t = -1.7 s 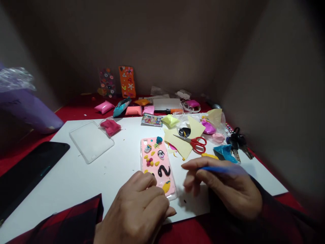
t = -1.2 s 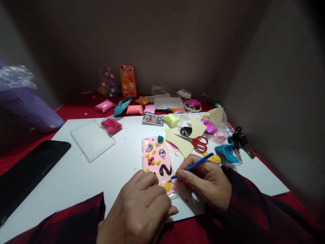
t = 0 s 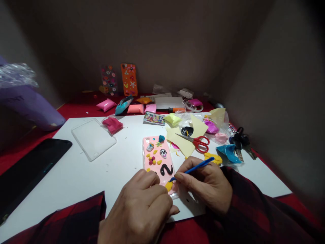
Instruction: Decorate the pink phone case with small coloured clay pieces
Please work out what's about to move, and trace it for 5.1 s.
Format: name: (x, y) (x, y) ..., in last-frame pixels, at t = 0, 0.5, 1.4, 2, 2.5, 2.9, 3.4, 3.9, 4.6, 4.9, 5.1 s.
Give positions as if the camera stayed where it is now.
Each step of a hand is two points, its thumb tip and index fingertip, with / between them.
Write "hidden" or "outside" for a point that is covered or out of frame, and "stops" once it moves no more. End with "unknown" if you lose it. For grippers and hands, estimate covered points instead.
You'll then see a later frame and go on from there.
left hand: (176, 201)/(168, 216) (177, 203)/(167, 217) (177, 204)/(169, 219) (176, 202)/(166, 216) (176, 203)/(167, 217) (177, 202)/(167, 217) (177, 206)/(165, 221) (175, 202)/(166, 219) (175, 203)/(167, 220) stops

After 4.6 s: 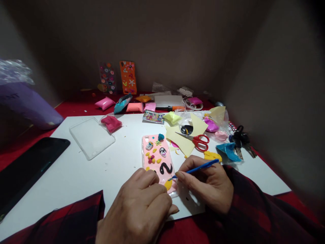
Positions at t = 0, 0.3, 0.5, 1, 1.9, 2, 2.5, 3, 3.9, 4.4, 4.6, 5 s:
blue sculpting tool: (194, 169) (195, 171) (194, 171) (193, 172) (195, 172) (194, 173) (195, 171) (215, 161) (190, 153) (189, 152) stops
pink decorated phone case: (158, 164) (158, 164) (158, 164) (158, 165) (158, 165) (158, 165) (158, 165) (159, 166) (154, 174) (154, 165) (152, 156) (152, 154)
left hand: (174, 202)/(166, 219) (177, 205)/(167, 222) (175, 204)/(165, 221) (175, 204)/(164, 220) (175, 199)/(168, 215) (175, 203)/(166, 220) (175, 202)/(166, 216) (179, 204)/(169, 218) (170, 212)/(163, 237) (176, 210)/(165, 218) (172, 198)/(164, 205) (169, 193)/(162, 206)
right hand: (175, 171)/(180, 180) (175, 173)/(178, 181) (175, 174)/(178, 182) (174, 175)/(176, 182) (175, 176)/(177, 183) (175, 176)/(177, 183) (175, 174)/(178, 181) (191, 158)/(189, 160) (191, 150)/(179, 142) (193, 145)/(180, 138) (186, 154)/(174, 148) (180, 178)/(168, 177)

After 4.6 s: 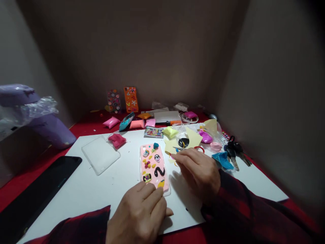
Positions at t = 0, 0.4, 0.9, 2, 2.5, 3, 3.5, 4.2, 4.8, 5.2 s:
left hand: (171, 205)/(165, 214) (168, 200)/(163, 213) (164, 198)/(159, 218) (163, 192)/(162, 212) (165, 192)/(164, 207) (163, 189)/(162, 205) (165, 192)/(165, 201) (163, 185)/(165, 198) (166, 188)/(164, 196) (163, 184)/(163, 207)
right hand: (182, 165)/(172, 160) (178, 187)/(169, 187) (165, 220)/(166, 201) (162, 194)/(164, 203) (167, 192)/(167, 204) (175, 193)/(169, 198) (172, 192)/(166, 197) (175, 184)/(167, 182) (168, 180)/(167, 185) (170, 178)/(170, 189)

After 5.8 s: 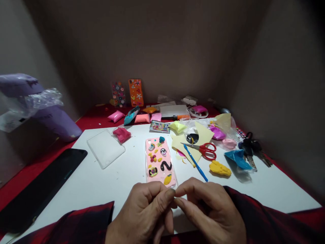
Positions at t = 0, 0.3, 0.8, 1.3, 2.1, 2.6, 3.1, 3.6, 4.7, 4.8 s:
small teal clay piece: hidden (174, 194) (171, 182) (169, 172) hidden hidden hidden hidden hidden hidden
left hand: (176, 188)/(174, 226) (167, 180)/(167, 204) (162, 190)/(170, 193) (163, 190)/(170, 192) (162, 187)/(169, 191) (163, 188)/(170, 192) (163, 186)/(167, 193) stops
right hand: (178, 194)/(174, 197) (179, 192)/(176, 197) (178, 180)/(177, 187) (172, 173)/(170, 180) (172, 177)/(169, 181) (170, 176)/(171, 184) stops

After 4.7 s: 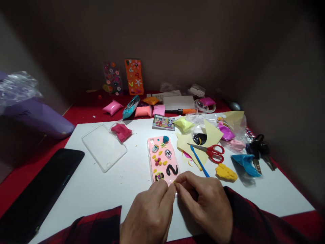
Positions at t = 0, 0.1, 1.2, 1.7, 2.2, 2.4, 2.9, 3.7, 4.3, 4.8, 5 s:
left hand: (173, 198)/(175, 202) (173, 198)/(176, 202) (172, 198)/(173, 203) (172, 199)/(173, 204) (172, 200)/(175, 202) (171, 197)/(174, 203) (172, 197)/(173, 203) (171, 199)/(175, 199) (172, 199)/(176, 195) stops
right hand: (178, 185)/(178, 190) (178, 185)/(178, 190) (179, 185)/(177, 190) (178, 182)/(179, 189) (179, 182)/(180, 188) (179, 182)/(180, 189) (180, 180)/(181, 187) (183, 195)/(176, 192) (185, 197)/(176, 191) stops

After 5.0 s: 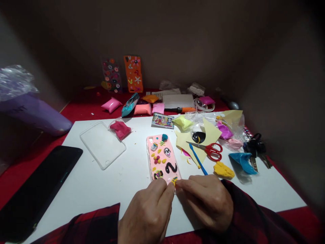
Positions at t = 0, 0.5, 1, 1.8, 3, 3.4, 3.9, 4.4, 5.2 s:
blue sculpting tool: (199, 161) (199, 161) (199, 161) (205, 164) (195, 158) (204, 174) stops
small teal clay piece: hidden hidden (202, 178) hidden hidden (199, 195) (190, 213) (189, 211) hidden
left hand: (170, 194)/(176, 192) (172, 198)/(176, 202) (172, 197)/(174, 204) (172, 196)/(176, 201) unknown
right hand: (185, 192)/(176, 187) (191, 174)/(184, 177) (207, 164)/(192, 165) (206, 157)/(204, 162) (202, 159)/(203, 163) (213, 173)/(189, 177) (226, 190)/(181, 184) (196, 217)/(190, 219) (199, 224)/(189, 224)

